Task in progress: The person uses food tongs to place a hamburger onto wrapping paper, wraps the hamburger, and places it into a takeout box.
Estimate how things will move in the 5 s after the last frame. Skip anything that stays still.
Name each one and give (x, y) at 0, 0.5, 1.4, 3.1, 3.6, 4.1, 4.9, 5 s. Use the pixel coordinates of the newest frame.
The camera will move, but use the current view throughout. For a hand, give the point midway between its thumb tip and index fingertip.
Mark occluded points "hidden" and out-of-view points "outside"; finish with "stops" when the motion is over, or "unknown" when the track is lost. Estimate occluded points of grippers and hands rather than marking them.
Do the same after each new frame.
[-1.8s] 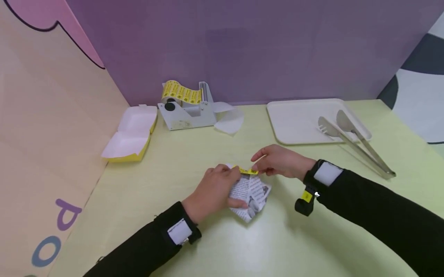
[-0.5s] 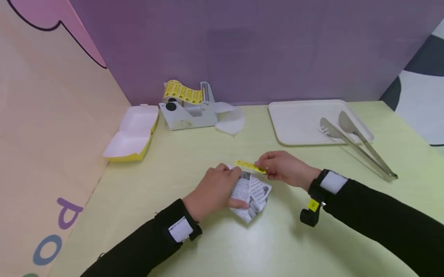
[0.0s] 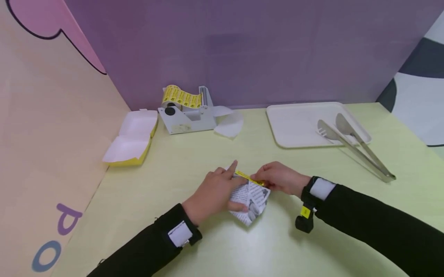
hamburger wrapped in printed paper: (248, 199) (247, 200) (241, 199) (259, 198) (274, 195) (296, 190) stops
yellow and white takeout box: (132, 138) (132, 138) (132, 138) hidden (156, 175) (224, 194) (240, 206) (234, 207)
right hand: (254, 179) (256, 181) (243, 199) (264, 203) (278, 200) (301, 195) stops

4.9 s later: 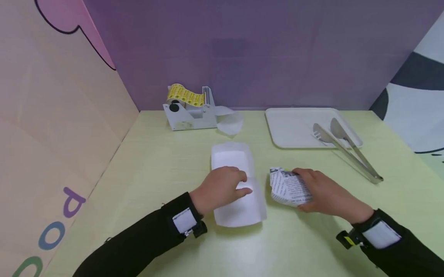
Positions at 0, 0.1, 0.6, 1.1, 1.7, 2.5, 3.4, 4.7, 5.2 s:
hamburger wrapped in printed paper: (290, 188) (290, 188) (252, 181) (232, 196) (235, 200) (239, 200) stops
yellow sticker label: hidden hidden (249, 161) hidden hidden (230, 181) stops
left hand: (249, 187) (250, 186) (242, 177) (224, 198) (227, 200) (221, 202) (223, 200) (224, 202) (226, 196)
right hand: (297, 189) (296, 189) (262, 180) (239, 195) (238, 199) (261, 205) (261, 206) (256, 195) (255, 193)

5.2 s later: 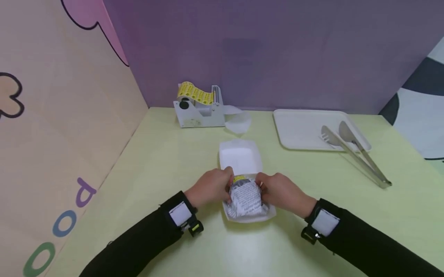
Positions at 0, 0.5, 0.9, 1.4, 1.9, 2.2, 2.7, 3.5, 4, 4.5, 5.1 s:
yellow sticker label: (239, 178) (239, 179) (239, 179) (241, 179) (241, 179) (245, 175) (244, 171) hidden hidden hidden hidden
yellow and white takeout box: (243, 178) (243, 178) (243, 178) (246, 179) (247, 179) (249, 174) (249, 172) (251, 183) stops
left hand: (232, 194) (231, 196) (230, 194) (227, 187) (232, 184) (231, 179) (232, 179) (230, 171) (228, 174) (226, 178) (230, 193)
right hand: (261, 192) (265, 193) (266, 192) (267, 180) (263, 177) (268, 174) (269, 172) (270, 175) (269, 178) (272, 182) (272, 197)

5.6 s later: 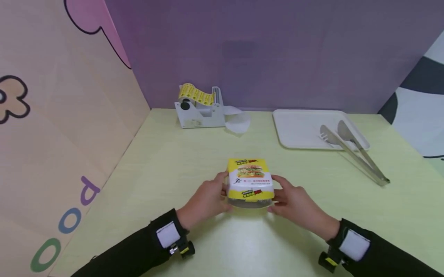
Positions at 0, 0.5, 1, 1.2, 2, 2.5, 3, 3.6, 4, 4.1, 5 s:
yellow and white takeout box: (250, 182) (251, 176) (251, 173) (250, 172) (252, 176) (252, 176) (252, 176) (252, 176) (251, 177) (251, 177) (247, 175)
left hand: (232, 190) (234, 182) (233, 173) (233, 174) (236, 172) (235, 164) (238, 166) (241, 162) (245, 172) stops
right hand: (270, 193) (272, 180) (272, 172) (272, 172) (274, 172) (273, 166) (272, 165) (270, 165) (269, 166) (270, 167) (252, 164)

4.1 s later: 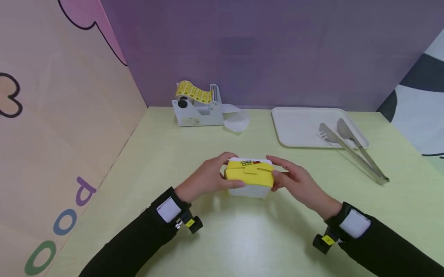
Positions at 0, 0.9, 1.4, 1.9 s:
right hand: (269, 166) (251, 163) (251, 166) unknown

